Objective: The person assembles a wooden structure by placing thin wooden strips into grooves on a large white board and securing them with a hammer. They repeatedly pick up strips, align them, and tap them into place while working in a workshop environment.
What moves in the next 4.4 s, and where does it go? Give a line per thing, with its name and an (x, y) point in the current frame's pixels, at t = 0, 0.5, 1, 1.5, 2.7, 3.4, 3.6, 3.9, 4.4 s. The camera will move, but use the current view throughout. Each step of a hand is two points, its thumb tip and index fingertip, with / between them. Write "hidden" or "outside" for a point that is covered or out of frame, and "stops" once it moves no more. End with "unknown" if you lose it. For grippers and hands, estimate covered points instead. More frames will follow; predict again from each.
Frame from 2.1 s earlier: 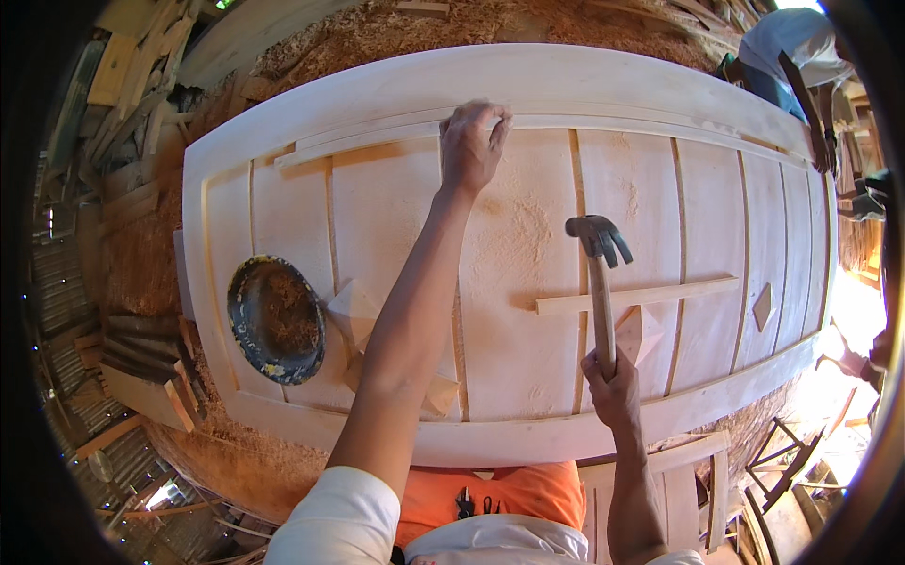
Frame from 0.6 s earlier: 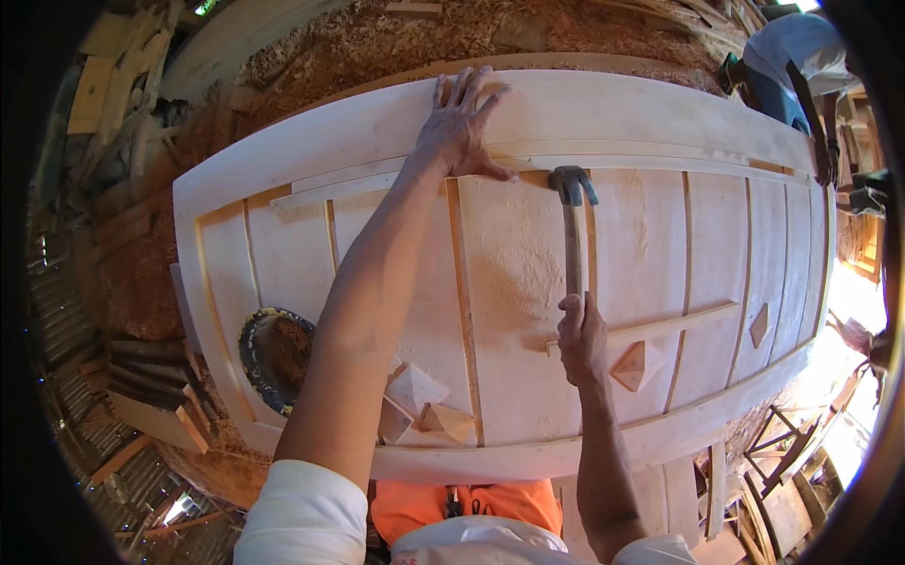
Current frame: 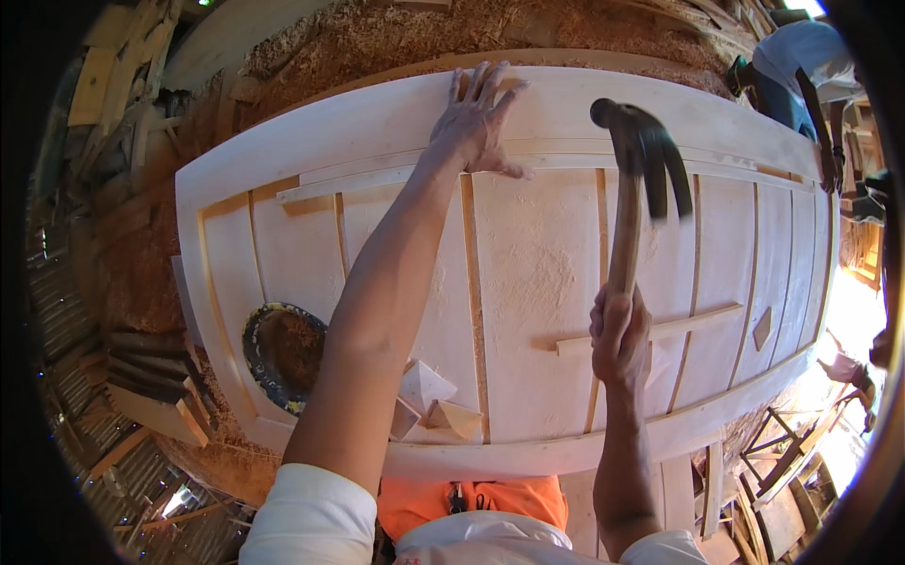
claw hammer with wooden handle: (626, 226) (586, 225) (617, 291) (643, 316) (657, 326) (644, 336) (653, 315) (671, 289) (672, 301)
black and yellow bowl of nails: (286, 356) (286, 356) (286, 356) (298, 352) (370, 354) (379, 354) (445, 339) (465, 338) (447, 331)
long thin wooden strip: (552, 161) (547, 164) (613, 157) stops
left hand: (519, 177)/(523, 84) (520, 175)/(525, 85) (499, 175)/(488, 124) (328, 349)/(318, 333) (385, 367)/(374, 362) (418, 324)/(410, 306) (477, 314)/(471, 298) (478, 317)/(473, 309) (443, 315)/(445, 306)
right hand: (612, 282)/(596, 297) (599, 270)/(600, 292) (589, 327)/(591, 342) (624, 340)/(628, 346) (640, 344)/(643, 347) (634, 365)/(639, 361) (650, 348)/(655, 340) (667, 321)/(669, 315) (667, 328)/(669, 317)

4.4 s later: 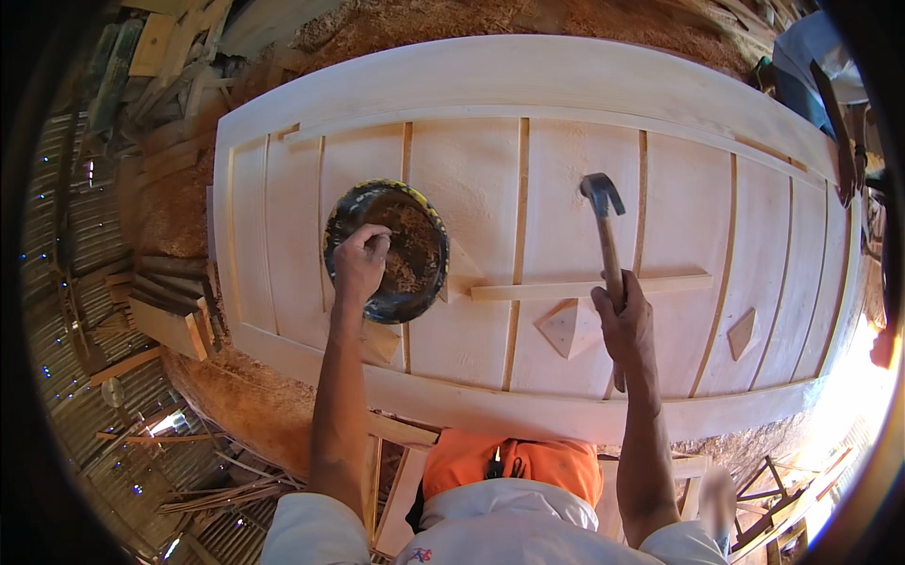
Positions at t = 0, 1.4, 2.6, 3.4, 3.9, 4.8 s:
claw hammer with wooden handle: (609, 261) (640, 220) (620, 221) (650, 173) (633, 187) (666, 269)
long thin wooden strip: (549, 113) (599, 120) (584, 127) (588, 125) (587, 125) (587, 117)
left hand: (382, 237)/(387, 230) (591, 121)/(590, 116) (573, 136)/(581, 56) (576, 133)/(582, 52) (576, 134)/(581, 55) (501, 109)/(470, 62)
right hand: (598, 289)/(607, 281) (640, 283)/(626, 290) (619, 242)/(606, 255) (647, 198)/(634, 220) (636, 201)/(630, 232) (650, 304)/(660, 321)

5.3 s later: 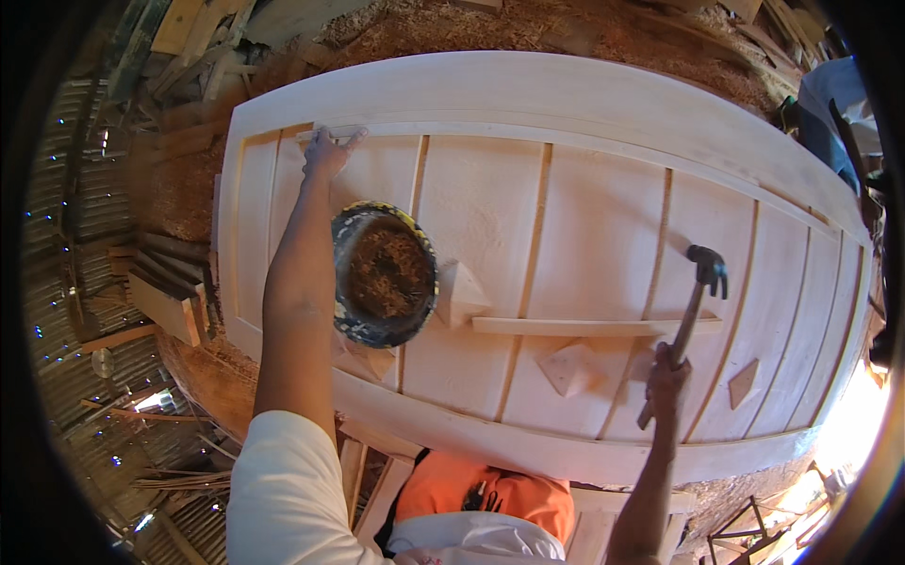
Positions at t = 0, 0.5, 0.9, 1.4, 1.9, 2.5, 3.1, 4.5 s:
claw hammer with wooden handle: (687, 322) (682, 311) (590, 230) (588, 242) stops
long thin wooden strip: (594, 143) (598, 144) (596, 148) (596, 159) (566, 144) (567, 151) (552, 147) (644, 156)
left hand: (363, 134)/(320, 125) (341, 104)/(296, 126) (346, 108)/(311, 126) (347, 114)/(304, 130) (323, 124)/(317, 133) (327, 123)/(309, 134) (318, 119)/(318, 128) (541, 138)/(523, 120)
right hand: (660, 343)/(659, 359) (653, 327)/(657, 344) (597, 267)/(619, 250) (634, 169)/(647, 149) (757, 178)/(768, 195) (758, 184)/(767, 197) (762, 182)/(765, 187) (815, 218)/(823, 217)

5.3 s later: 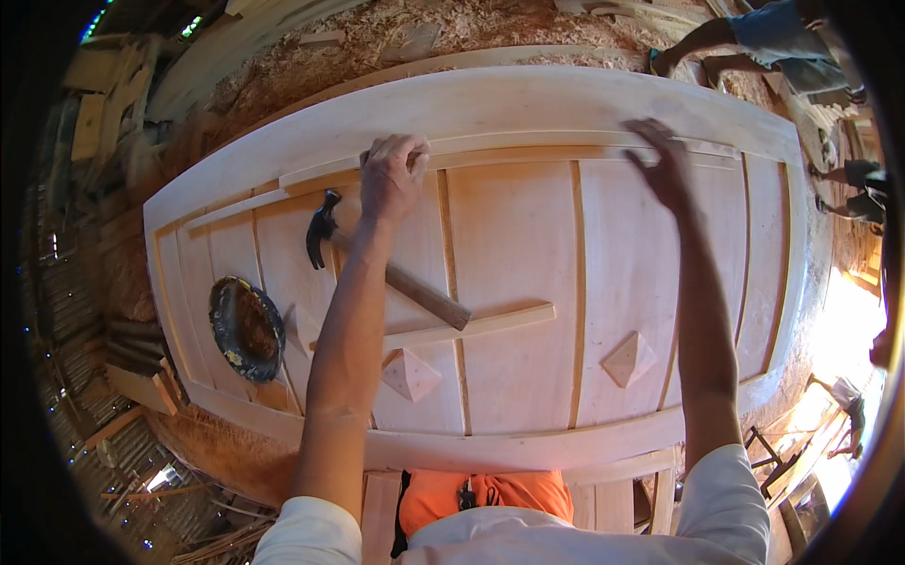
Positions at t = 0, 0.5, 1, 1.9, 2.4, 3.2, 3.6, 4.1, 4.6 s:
claw hammer with wooden handle: (392, 275) (392, 275) (386, 251) (544, 291) (533, 282) (557, 239) (572, 247) (588, 272) (579, 256)
black and yellow bowl of nails: (246, 329) (246, 329) (247, 329) (322, 286) stops
left hand: (422, 155)/(425, 146) (436, 172)/(434, 146) (289, 312)/(268, 302) (335, 290)/(332, 274) (324, 273)/(317, 257) (307, 281)/(303, 271) (487, 171)/(486, 160) (514, 143)/(514, 138) (517, 150)/(518, 145)
right hand: (640, 147)/(642, 124) (598, 162)/(598, 138) (415, 280)/(408, 244) (541, 321)/(547, 319) (529, 305)/(537, 304) (560, 256)/(563, 271) (571, 262)/(566, 264) (574, 296)/(576, 290) (576, 296)/(577, 280)

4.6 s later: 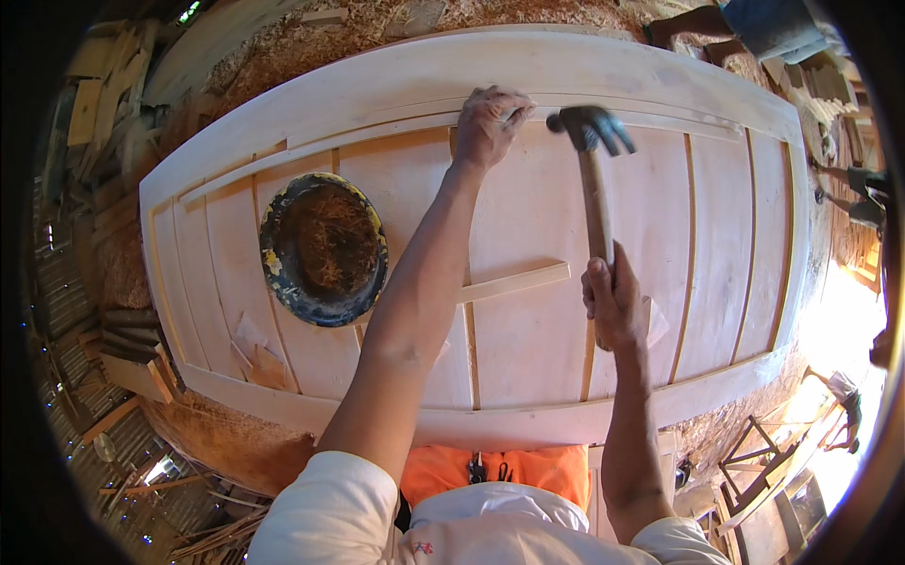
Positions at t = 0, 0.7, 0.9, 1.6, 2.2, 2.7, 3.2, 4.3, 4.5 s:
claw hammer with wooden handle: (595, 212) (592, 179) (599, 204) (604, 188) (581, 164) (572, 171) (575, 173) (634, 245) (631, 244)
black and yellow bowl of nails: (324, 249) (324, 249) (324, 249) (324, 249) (324, 249) (324, 249) (324, 249) (367, 256) (411, 236)
left hand: (529, 113)/(529, 108) (530, 113)/(526, 109) (528, 116)/(527, 109) (504, 128)/(507, 49) (506, 126)/(508, 50) (504, 128)/(490, 79) (434, 143)/(423, 121) (388, 277)/(382, 257) (416, 268)/(413, 247)
right hand: (593, 253)/(591, 241) (590, 229)/(596, 202) (599, 247)/(597, 225) (607, 243)/(602, 224) (594, 216)/(597, 201) (593, 206)/(593, 201) (594, 212)/(595, 211) (626, 287)/(636, 269) (625, 287)/(636, 268)

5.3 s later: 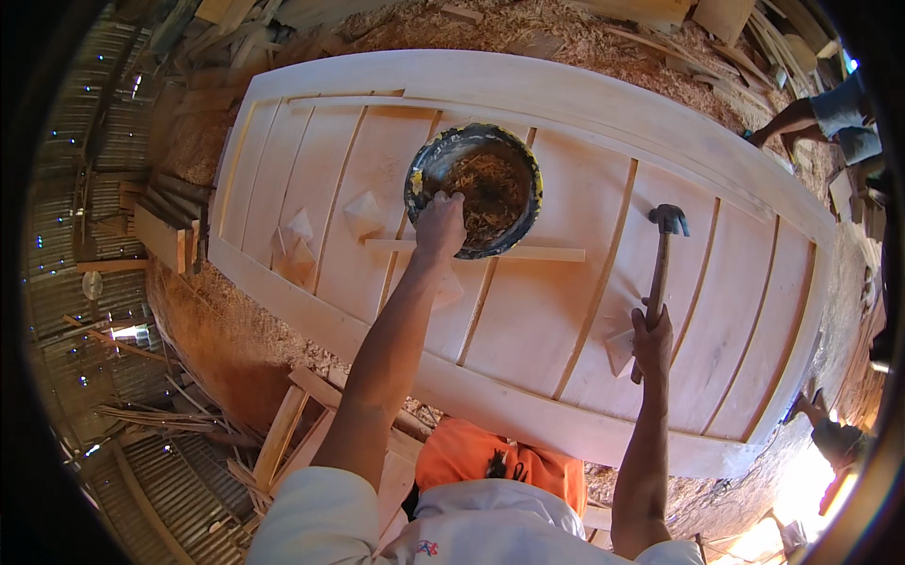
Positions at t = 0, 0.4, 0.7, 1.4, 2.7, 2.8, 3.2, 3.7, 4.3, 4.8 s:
claw hammer with wooden handle: (659, 280) (660, 278) (661, 278) (676, 305) (689, 268) (689, 268) (695, 263) (715, 231) (714, 238) (699, 281)
left hand: (456, 213)/(460, 204) (470, 225)/(467, 223) (474, 214)/(474, 206) (678, 175)/(681, 169) (657, 188)/(682, 125) stops
right hand: (637, 311)/(643, 305) (639, 309)/(644, 304) (638, 311)/(640, 306) (663, 349)/(659, 349) (683, 304)/(680, 305) (680, 306)/(679, 307) (688, 303)/(681, 305) (706, 274)/(700, 283) (711, 277)/(706, 293) (677, 314)/(668, 325)

